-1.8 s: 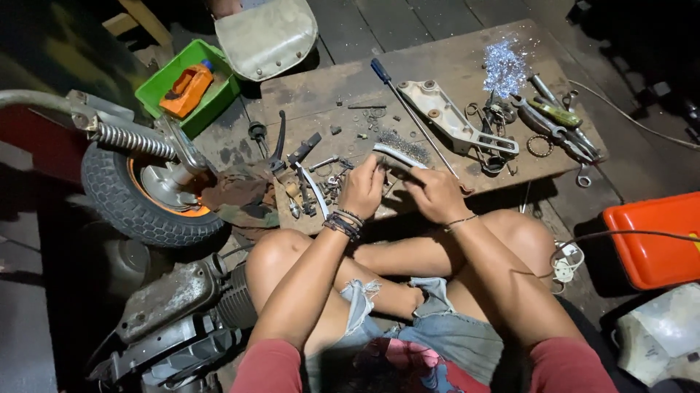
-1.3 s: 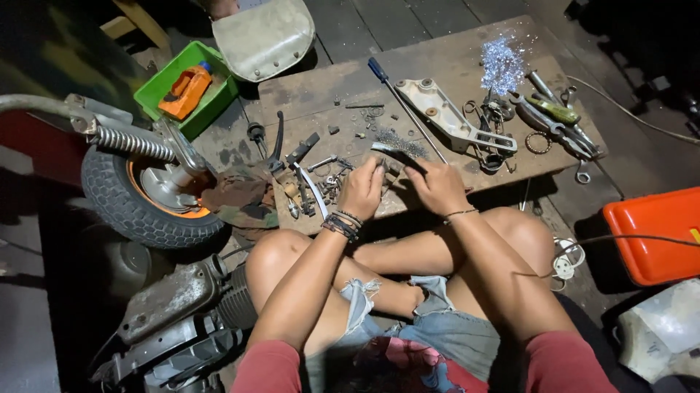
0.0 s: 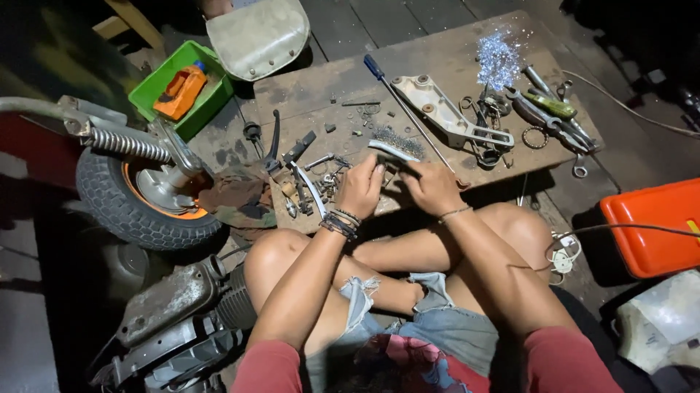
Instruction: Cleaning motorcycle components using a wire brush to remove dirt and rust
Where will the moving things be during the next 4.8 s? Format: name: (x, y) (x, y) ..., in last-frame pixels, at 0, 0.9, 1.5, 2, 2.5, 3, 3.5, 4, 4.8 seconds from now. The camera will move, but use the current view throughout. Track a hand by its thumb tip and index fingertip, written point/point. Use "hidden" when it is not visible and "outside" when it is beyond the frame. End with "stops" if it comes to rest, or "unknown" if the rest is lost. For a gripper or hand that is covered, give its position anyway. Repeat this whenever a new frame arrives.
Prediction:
dark folded sandpaper: (397, 165) (405, 158) (399, 160) (410, 154) (392, 163) (398, 161) (411, 157) (396, 168) (398, 162)
right hand: (406, 178)/(409, 173) (410, 175)/(413, 162) (403, 174)/(406, 170) (410, 165)/(418, 171) (408, 181)/(407, 169) (404, 174)/(408, 172) (413, 173)/(414, 164) (405, 186)/(405, 173) (406, 176)/(408, 169)

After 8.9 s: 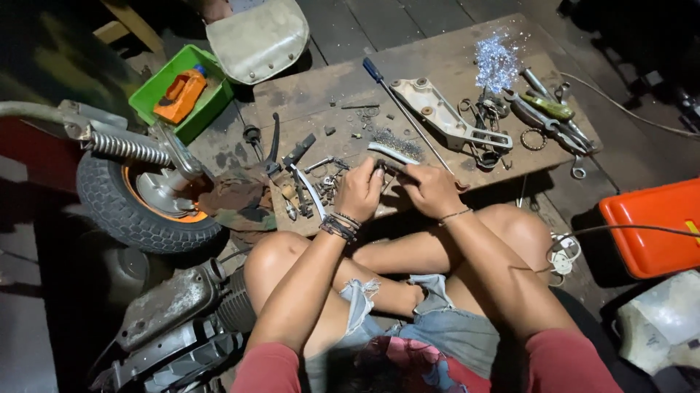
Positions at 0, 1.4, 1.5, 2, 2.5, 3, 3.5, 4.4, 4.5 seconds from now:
left hand: (380, 172)/(376, 178) (390, 180)/(386, 192) (392, 180)/(387, 192) (387, 178)/(393, 172) (379, 174)/(380, 179) (395, 183)/(385, 192) (384, 172)/(382, 176) (387, 174)/(388, 170) (391, 176)/(394, 173)
right hand: (405, 184)/(405, 177) (407, 169)/(417, 180) stops

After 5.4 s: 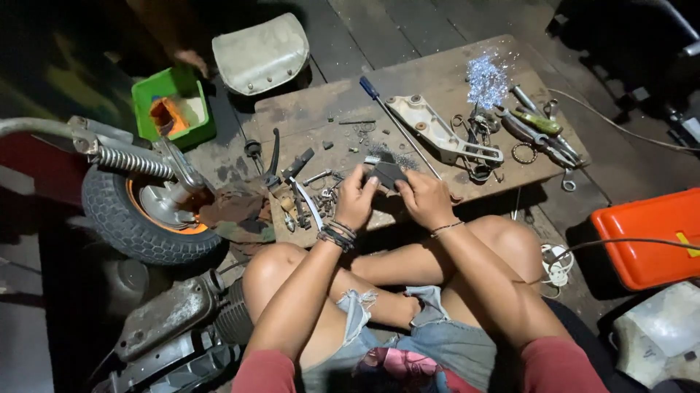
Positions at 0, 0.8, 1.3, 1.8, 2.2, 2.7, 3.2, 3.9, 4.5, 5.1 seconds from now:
dark folded sandpaper: (388, 174) (364, 162) (352, 172) (362, 173) (378, 166) (370, 169) (377, 166) (375, 170) (366, 176) (368, 182)
small rusty metal part: (369, 171) (358, 172) (342, 179) (343, 182) (350, 187) (352, 179) (355, 183) (356, 189) stops
left hand: (373, 180)/(375, 183) (355, 171)/(367, 177) (329, 170)/(337, 162) (340, 175)/(336, 165) (344, 182)/(352, 195) (349, 180)/(353, 175) (348, 179)/(357, 194) stops
right hand: (396, 182)/(406, 187) (372, 178)/(368, 167) (367, 184)/(360, 162) (375, 184)/(381, 167) (389, 179)/(398, 171) (389, 183)/(382, 170) (396, 184)/(390, 163) (395, 188)/(387, 169) (383, 192)/(378, 174) (382, 197)/(375, 178)

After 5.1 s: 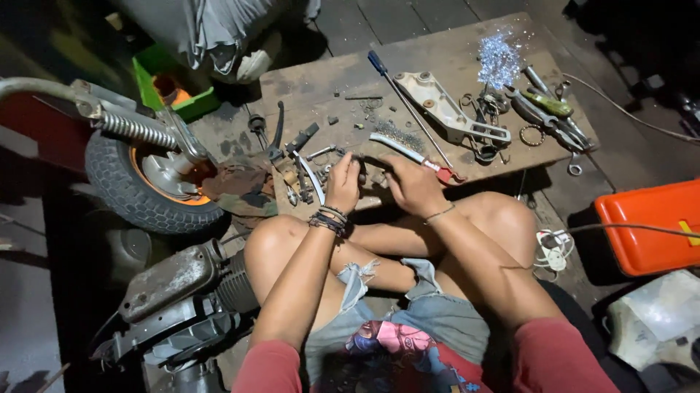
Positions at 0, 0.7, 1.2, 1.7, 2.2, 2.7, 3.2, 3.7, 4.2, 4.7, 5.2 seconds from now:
dark folded sandpaper: (374, 162) (375, 155) (409, 144) (410, 183) (425, 165) (429, 171) (423, 161) (409, 172) (426, 161) (408, 171) (433, 172)
small rusty metal part: (361, 170) (364, 166) (380, 162) (393, 174) (395, 191) (409, 171) (396, 179) (395, 174) (395, 167) stops
left hand: (354, 162)/(361, 174) (356, 158)/(368, 164) (375, 153)/(384, 165) (388, 172)/(391, 187) (387, 181)/(397, 197) (409, 161)/(417, 169) (390, 169)/(397, 184) (390, 166)/(395, 182) (392, 169)/(396, 178) (392, 168)/(394, 180) (393, 169)/(396, 175)
right hand: (388, 178)/(381, 158) (392, 172)/(387, 154) (420, 162)/(420, 144) (422, 194)/(421, 178) (435, 181)/(433, 164) (435, 186)/(435, 166) (428, 183)/(430, 176) (421, 190)/(421, 170) (430, 181)/(432, 160) (419, 187)/(412, 172) (442, 177)/(438, 160)

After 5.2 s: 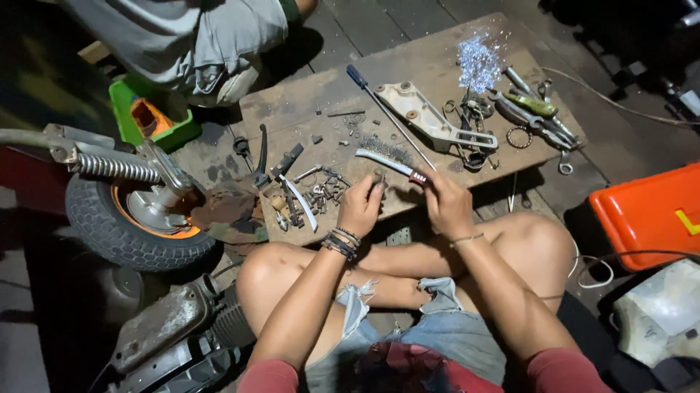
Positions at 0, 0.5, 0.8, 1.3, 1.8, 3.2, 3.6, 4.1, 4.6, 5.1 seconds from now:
dark folded sandpaper: (418, 184) (399, 185) (396, 188) (414, 179) (404, 180) (415, 175) (416, 183) (415, 169) (456, 154) (440, 150)
small rusty metal part: (378, 183) (381, 183) (379, 182) (375, 179) (379, 183) (375, 182) (378, 182) (388, 185) (374, 159) (317, 164)
left hand: (377, 186)/(381, 191) (383, 188)/(381, 196) (380, 187)/(377, 195) (371, 185)/(376, 193) (375, 183)/(378, 194) (370, 187)/(374, 196) (373, 186)/(375, 192) (385, 184)/(385, 176) (368, 163)/(373, 159) (331, 170)/(322, 168)
right hand: (427, 188)/(421, 172) (414, 199)/(405, 184) (412, 202)/(404, 187) (423, 189)/(417, 173) (413, 194)/(407, 179) (423, 185)/(418, 172) (425, 190)/(422, 175) (423, 185)/(426, 178) (463, 169)/(453, 164) (440, 166)/(439, 160)

